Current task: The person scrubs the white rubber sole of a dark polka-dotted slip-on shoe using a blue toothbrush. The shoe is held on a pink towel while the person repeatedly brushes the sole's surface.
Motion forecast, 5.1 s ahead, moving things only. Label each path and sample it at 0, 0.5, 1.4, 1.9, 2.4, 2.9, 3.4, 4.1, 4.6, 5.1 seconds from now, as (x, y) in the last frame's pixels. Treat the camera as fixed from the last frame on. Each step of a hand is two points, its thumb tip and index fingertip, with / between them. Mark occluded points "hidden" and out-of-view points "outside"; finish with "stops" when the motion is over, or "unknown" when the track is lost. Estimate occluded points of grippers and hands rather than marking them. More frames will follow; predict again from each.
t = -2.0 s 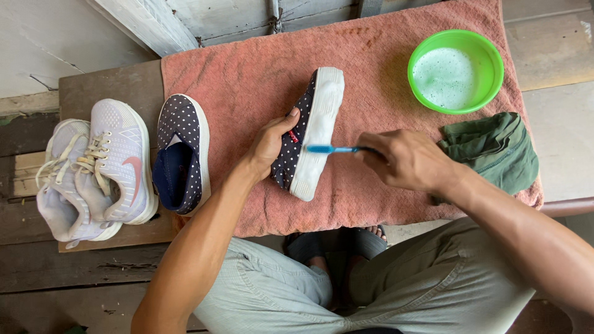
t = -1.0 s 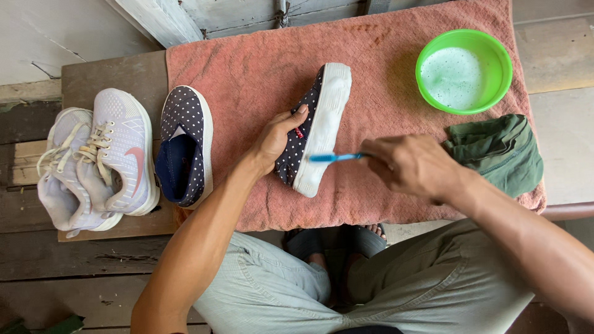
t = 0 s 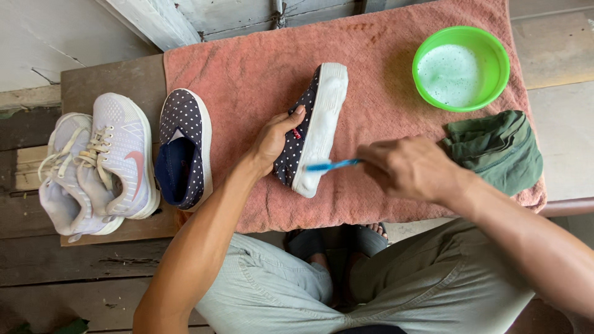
blue toothbrush: (345, 163) (344, 168) (355, 147) (341, 170) (338, 174) (351, 147) (336, 173) (336, 174) (344, 156) (343, 169)
right hand: (364, 167)/(363, 162) (363, 170)/(359, 165) (373, 153)/(370, 145) (366, 172)/(355, 171) (353, 175)/(350, 177) (371, 155)/(365, 146) (353, 174)/(347, 172) (350, 174)/(348, 174) (362, 159)/(355, 150) (358, 169)/(357, 169)

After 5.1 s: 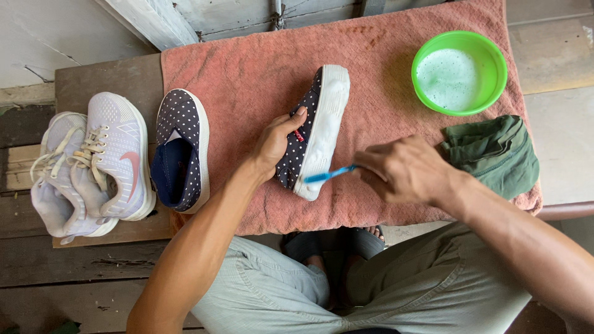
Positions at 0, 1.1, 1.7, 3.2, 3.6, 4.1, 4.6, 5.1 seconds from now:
blue toothbrush: (342, 171) (348, 164) (350, 163) (343, 193) (343, 180) (353, 152) (350, 156) (356, 121)
right hand: (358, 171)/(356, 171) (362, 162)/(359, 156) (364, 163)/(363, 154) (358, 192)/(368, 189) (357, 179)/(354, 173) (364, 152)/(361, 150) (363, 156)/(358, 153) (369, 123)/(376, 131)

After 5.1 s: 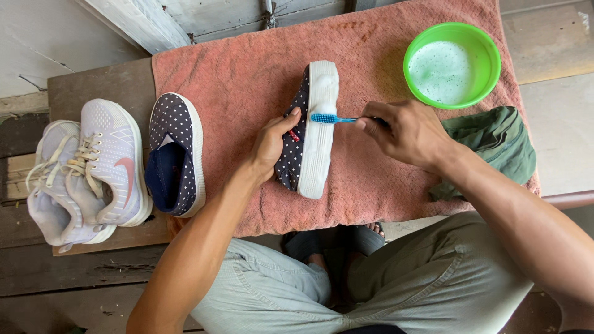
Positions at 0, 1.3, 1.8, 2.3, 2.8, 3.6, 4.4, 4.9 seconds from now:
navy polka-dot slip-on shoe: (310, 131) (298, 140) (296, 140) (296, 139) (293, 148) stops
blue toothbrush: (348, 120) (337, 117) (340, 115) (339, 106) (355, 92) (362, 82) (359, 92) (352, 105)
left hand: (311, 106)/(310, 126) (294, 126)/(307, 128) (297, 124)/(306, 131) (299, 118)/(301, 134) (297, 122)/(296, 137) (306, 127)/(297, 143) (305, 128)/(301, 142) (305, 128)/(295, 144)
right hand: (361, 121)/(368, 129) (347, 118)/(356, 123) (353, 118)/(363, 123) (352, 109)/(361, 113) (371, 99)/(377, 105) (376, 88)/(379, 103) (371, 98)/(376, 113) (365, 109)/(374, 122)

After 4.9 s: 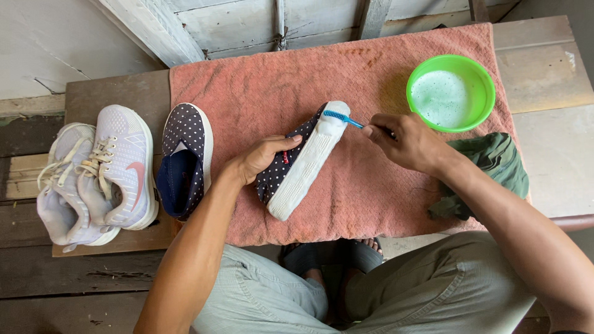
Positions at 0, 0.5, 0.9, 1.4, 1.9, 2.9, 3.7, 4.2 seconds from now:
blue toothbrush: (357, 124) (364, 117) (361, 123) (363, 115) (354, 130) (345, 141) (351, 132) (342, 150)
left hand: (314, 143)/(303, 158) (309, 136)/(298, 148) (309, 138)/(307, 147) (307, 125)/(306, 136) (304, 124)/(304, 131) (315, 129)/(310, 144) stops
right hand: (369, 129)/(377, 141) (375, 121)/(382, 137) (373, 128)/(379, 140) (374, 120)/(380, 129) (364, 136)/(372, 142) (356, 144)/(360, 150) (364, 139)/(369, 139) (351, 151)/(356, 156)

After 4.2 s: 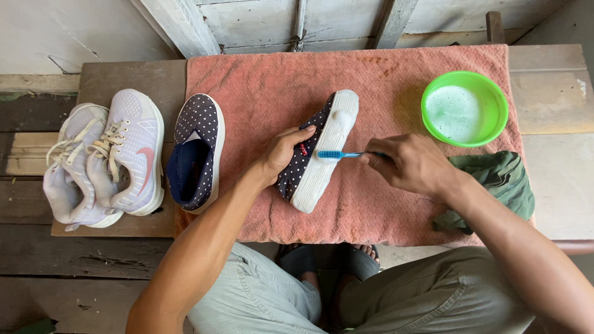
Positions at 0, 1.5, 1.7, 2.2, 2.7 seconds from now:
blue toothbrush: (355, 155) (354, 163) (361, 145) (351, 167) (356, 156)
left hand: (329, 130)/(327, 143) (323, 120)/(324, 129) stops
right hand: (364, 157)/(368, 162) (366, 166)/(360, 165) (374, 150)/(371, 151) (363, 170)/(354, 167) (371, 160)/(363, 158)

